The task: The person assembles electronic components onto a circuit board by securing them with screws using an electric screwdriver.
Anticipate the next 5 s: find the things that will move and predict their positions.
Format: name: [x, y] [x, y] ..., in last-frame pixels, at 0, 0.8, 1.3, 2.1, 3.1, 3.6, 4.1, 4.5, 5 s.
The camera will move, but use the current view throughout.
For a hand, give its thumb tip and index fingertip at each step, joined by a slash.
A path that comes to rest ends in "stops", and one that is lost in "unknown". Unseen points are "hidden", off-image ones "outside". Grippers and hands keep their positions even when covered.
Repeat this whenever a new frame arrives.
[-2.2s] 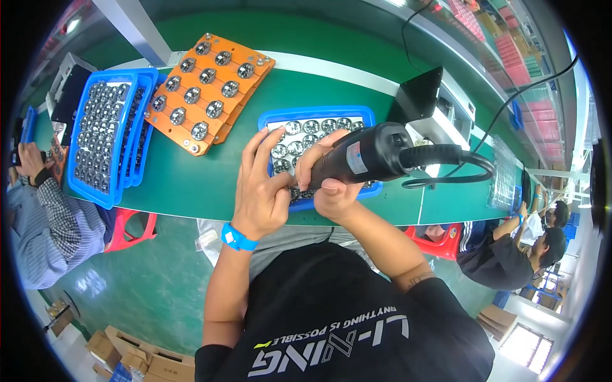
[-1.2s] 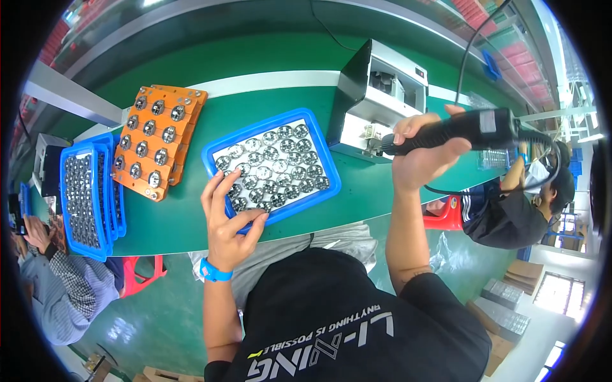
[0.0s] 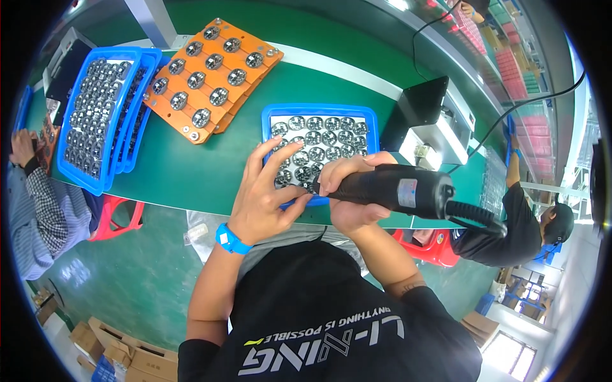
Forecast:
black electric screwdriver: [390, 188] [483, 193] [477, 167] [389, 183] [362, 172] [495, 192] [492, 167] [431, 142] [359, 93]
left hand: [304, 199]/[301, 194] [301, 204]/[300, 191] [302, 207]/[300, 189] [305, 206]/[300, 191] [301, 204]/[298, 192] [277, 149]/[276, 132] [276, 137]/[279, 129] stops
right hand: [387, 226]/[365, 152] [501, 225]/[489, 159] [499, 186]/[478, 147] [402, 213]/[367, 148] [344, 206]/[330, 143] [510, 220]/[499, 158] [504, 182]/[484, 144] [464, 173]/[420, 97] [368, 113]/[342, 66]

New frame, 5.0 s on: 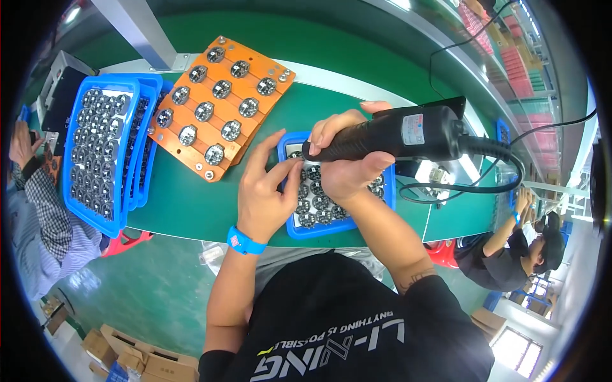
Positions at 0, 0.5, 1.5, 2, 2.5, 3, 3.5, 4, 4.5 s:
black electric screwdriver: [384, 137] [363, 112] [496, 194] [412, 133] [370, 129] [354, 110] [514, 200] [505, 206] [485, 190]
left hand: [295, 165]/[297, 159] [296, 166]/[298, 160] [289, 163]/[289, 159] [289, 178]/[291, 157] [285, 181]/[292, 156] [282, 175]/[290, 160] [295, 183]/[292, 171] [296, 180]/[293, 177] [296, 181]/[296, 177]
right hand: [396, 167]/[363, 99] [341, 136]/[335, 89] [512, 219]/[493, 171] [440, 171]/[380, 98] [383, 162]/[339, 103] [348, 140]/[319, 95] [531, 233]/[516, 158] [519, 229]/[506, 180] [510, 225]/[481, 153]

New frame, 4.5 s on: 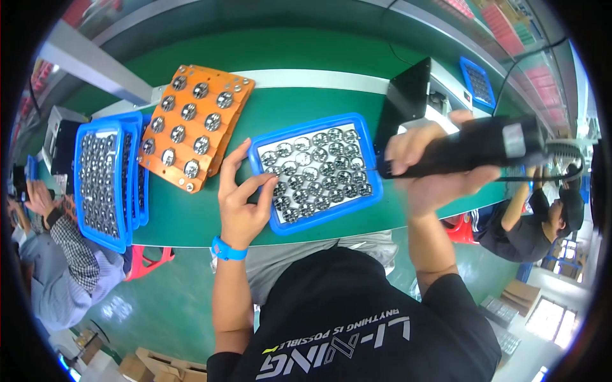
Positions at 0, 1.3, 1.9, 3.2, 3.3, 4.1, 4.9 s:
black electric screwdriver: [461, 149] [300, 113] [499, 159] [289, 133] [282, 130] [500, 163] [431, 163]
left hand: [272, 181]/[271, 177] [274, 181]/[272, 176] [269, 182]/[268, 173] [255, 190]/[264, 176] [256, 191]/[264, 179] [274, 196]/[269, 193] [275, 197]/[272, 193]
right hand: [502, 185]/[447, 108] [298, 141]/[280, 89] [521, 182]/[497, 131] [283, 170]/[266, 120] [260, 175]/[254, 126] [520, 192]/[494, 125] [475, 199]/[406, 113]

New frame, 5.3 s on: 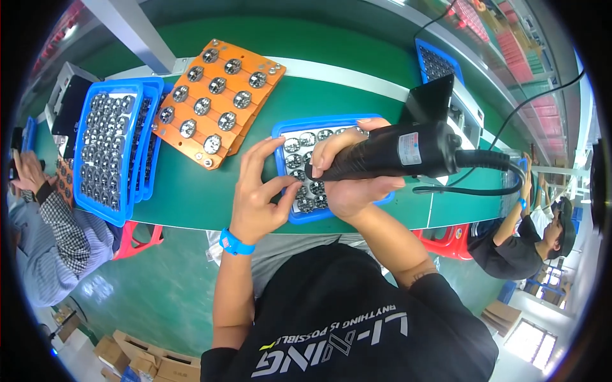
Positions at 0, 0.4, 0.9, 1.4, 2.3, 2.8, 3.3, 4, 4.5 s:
black electric screwdriver: [382, 155] [365, 160] [359, 151] [500, 197] [493, 164] [464, 162] [454, 169] [506, 193] [500, 171]
left hand: [295, 185]/[292, 181] [296, 186]/[295, 181] [295, 185]/[294, 181] [291, 188]/[290, 180] [299, 182]/[297, 181] [289, 190]/[291, 182] [293, 179]/[295, 174] [296, 177]/[296, 172] [286, 165]/[289, 163]
right hand: [411, 192]/[357, 116] [373, 200]/[335, 126] [370, 184]/[335, 117] [516, 233]/[514, 160] [507, 188]/[481, 143] [507, 192]/[465, 113] [490, 189]/[449, 126] [525, 220]/[513, 162] [515, 193]/[494, 144]

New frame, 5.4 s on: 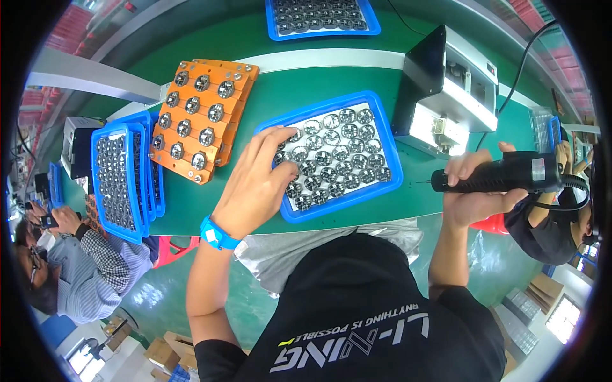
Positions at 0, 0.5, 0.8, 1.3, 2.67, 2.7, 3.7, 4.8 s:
black electric screwdriver: [497, 176] [495, 178] [498, 186] [503, 189] [428, 165] [429, 166] [380, 158] [301, 106]
small round metal component: [282, 156] [281, 143] [302, 136] [281, 157] stops
left hand: [288, 178]/[290, 172] [289, 172]/[288, 168] [315, 147]/[320, 144] [302, 188]/[297, 182] [281, 181]/[280, 175] [281, 181]/[279, 175] [287, 181]/[284, 174] [291, 179]/[287, 172]
right hand: [529, 198]/[498, 137] [527, 202]/[498, 142] [527, 211]/[503, 149] [535, 216]/[515, 151] [477, 208]/[402, 118] [478, 209]/[405, 120] [432, 216]/[357, 102] [290, 146]/[277, 96]

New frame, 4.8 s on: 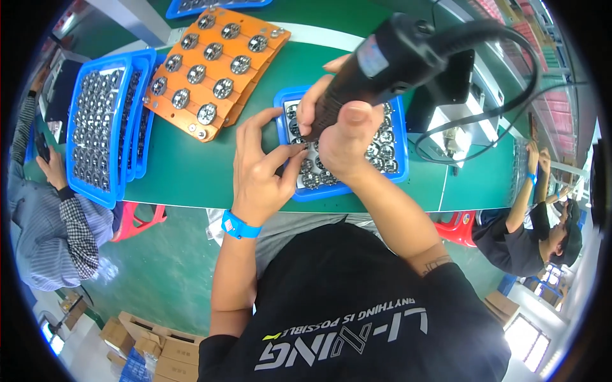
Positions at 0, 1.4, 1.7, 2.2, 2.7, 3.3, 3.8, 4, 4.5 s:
black electric screwdriver: [368, 76] [438, 142] [390, 115] [328, 108] [497, 157] [520, 151] [415, 164] [401, 161] [397, 162]
left hand: [300, 155]/[299, 147] [279, 171]/[292, 149] [280, 168]/[291, 147] [293, 161]/[290, 150] [294, 160]/[292, 148] [285, 168]/[284, 152] [299, 175]/[298, 167] stops
right hand: [368, 108]/[328, 62] [482, 188]/[415, 88] [420, 150]/[355, 79] [293, 159]/[290, 96] [514, 205]/[470, 96] [539, 173]/[513, 125] [439, 214]/[393, 113] [424, 207]/[377, 111] [427, 213]/[377, 113]

